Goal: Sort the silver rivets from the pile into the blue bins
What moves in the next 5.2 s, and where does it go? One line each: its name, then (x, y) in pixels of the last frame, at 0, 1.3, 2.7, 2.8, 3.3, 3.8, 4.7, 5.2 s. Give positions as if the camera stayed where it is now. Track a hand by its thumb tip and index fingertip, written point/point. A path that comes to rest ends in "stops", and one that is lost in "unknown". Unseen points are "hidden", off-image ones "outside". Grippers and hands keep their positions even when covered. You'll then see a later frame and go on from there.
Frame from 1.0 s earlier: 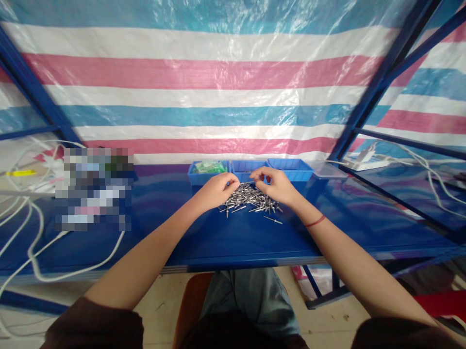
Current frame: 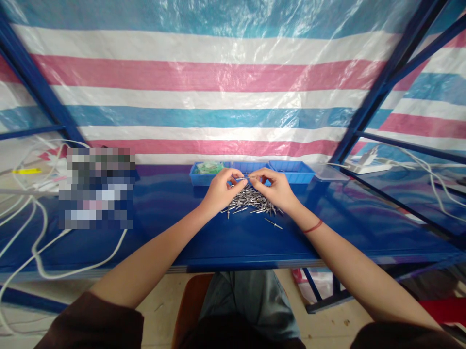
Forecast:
silver rivet: (243, 179) (249, 184) (284, 158) hidden hidden hidden hidden hidden
silver rivet: hidden hidden hidden hidden (245, 187) (245, 183) (247, 181) (268, 165)
left hand: (244, 182)/(242, 179) (246, 184)/(248, 186) (245, 194)/(245, 195) (248, 201)/(245, 197) (246, 189)/(246, 191) (242, 182)/(244, 184) (247, 185)/(247, 186) (247, 186)/(247, 179)
right hand: (250, 180)/(246, 179) (251, 186)/(253, 193) (286, 158)/(286, 160) (286, 162)/(290, 158) (256, 185)/(251, 184) (247, 184)/(247, 188) (247, 183)/(248, 182) (265, 164)/(266, 172)

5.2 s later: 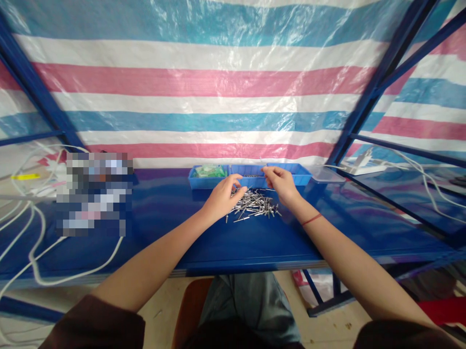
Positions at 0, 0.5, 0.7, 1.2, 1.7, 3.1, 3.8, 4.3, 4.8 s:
silver rivet: hidden hidden (249, 198) (243, 181) (246, 182) hidden hidden hidden hidden
left hand: (245, 189)/(245, 182) (249, 221)/(244, 220) (251, 202)/(249, 204) (240, 182)/(241, 187) (245, 186)/(247, 189) (246, 206)/(242, 209) (244, 183)/(244, 183) stops
right hand: (262, 167)/(263, 174) (276, 160)/(268, 170) (256, 185)/(255, 187) (246, 182)/(246, 186) (247, 182)/(247, 183) (265, 171)/(263, 175) (244, 192)/(246, 193) (249, 180)/(250, 181) (248, 181)/(249, 183)

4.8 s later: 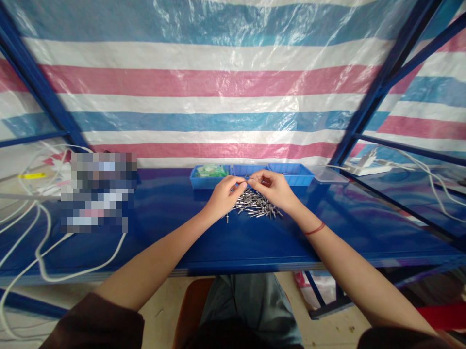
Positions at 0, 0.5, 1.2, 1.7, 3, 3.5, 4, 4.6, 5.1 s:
silver rivet: (245, 181) (259, 167) hidden hidden hidden hidden hidden hidden hidden
silver rivet: hidden hidden hidden (245, 189) (274, 161) hidden hidden hidden hidden
silver rivet: hidden hidden hidden hidden hidden hidden hidden (255, 182) (239, 176)
left hand: (245, 185)/(247, 184) (244, 183)/(244, 175) (246, 206)/(245, 207) (247, 191)/(246, 188) (241, 186)/(243, 187) (228, 202)/(224, 199) (219, 207)/(216, 212) (243, 188)/(244, 184) (237, 179)/(241, 182)
right hand: (249, 181)/(250, 183) (258, 170)/(260, 178) (259, 176)/(260, 183) (247, 192)/(247, 196) (278, 161)/(278, 166) (274, 186)/(275, 188) (278, 191)/(276, 192) (264, 180)/(263, 184) (240, 178)/(242, 176)

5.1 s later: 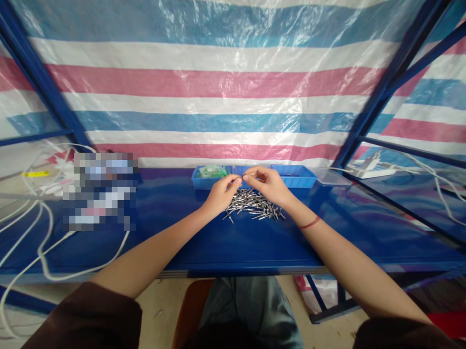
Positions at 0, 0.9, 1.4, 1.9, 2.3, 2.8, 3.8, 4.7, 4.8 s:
silver rivet: (242, 177) (265, 164) hidden hidden hidden hidden hidden hidden hidden
silver rivet: hidden hidden hidden hidden hidden hidden (235, 190) (244, 180) (244, 180)
left hand: (240, 180)/(243, 183) (234, 179)/(235, 175) (222, 192)/(221, 192) (225, 192)/(227, 192) (226, 194)/(228, 195) (226, 192)/(227, 196) (228, 191)/(234, 193) (243, 183)/(243, 182) (243, 182)/(242, 181)
right hand: (243, 179)/(245, 177) (264, 162)/(265, 168) (260, 181)/(262, 188) (251, 190)/(246, 192) (250, 193)/(249, 196) (255, 195)/(252, 197) (259, 181)/(254, 180) (245, 181)/(245, 187) (245, 181)/(245, 187)

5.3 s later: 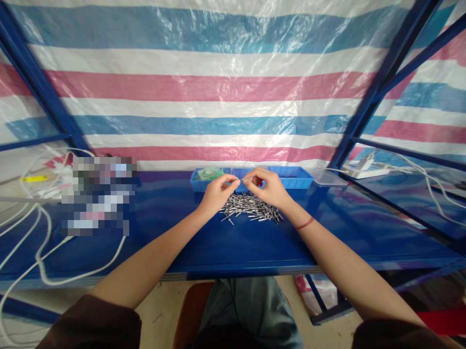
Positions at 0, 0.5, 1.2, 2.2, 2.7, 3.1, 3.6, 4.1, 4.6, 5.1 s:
silver rivet: (242, 180) (288, 164) hidden hidden hidden hidden hidden hidden hidden hidden
silver rivet: hidden hidden (233, 188) (240, 181) (237, 182) (281, 165) hidden hidden hidden hidden
left hand: (239, 182)/(239, 182) (233, 195)/(235, 195) (233, 190)/(235, 193) (239, 184)/(242, 184) (238, 183)/(237, 182) (234, 190)/(237, 189) (235, 197)/(236, 199) (236, 187)/(238, 190) (240, 188)/(242, 186) (239, 186)/(239, 184)
right hand: (245, 181)/(244, 183) (288, 165)/(288, 164) (253, 186)/(249, 186) (241, 182)/(241, 183) (241, 183)/(240, 185) (276, 160)/(278, 167) (257, 173)/(256, 178) (241, 188)/(239, 190) (242, 184)/(242, 186) (243, 184)/(241, 185)

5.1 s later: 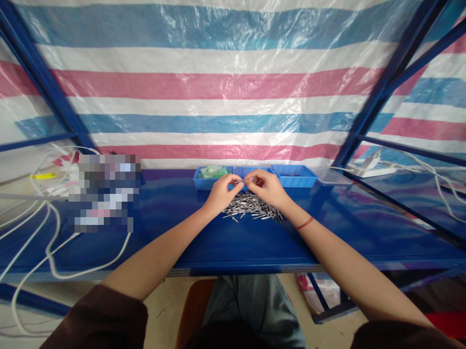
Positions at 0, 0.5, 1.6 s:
silver rivet: (241, 181) (286, 162) hidden
right hand: (246, 182)/(245, 184) (284, 156)/(285, 163) (244, 181)/(244, 183)

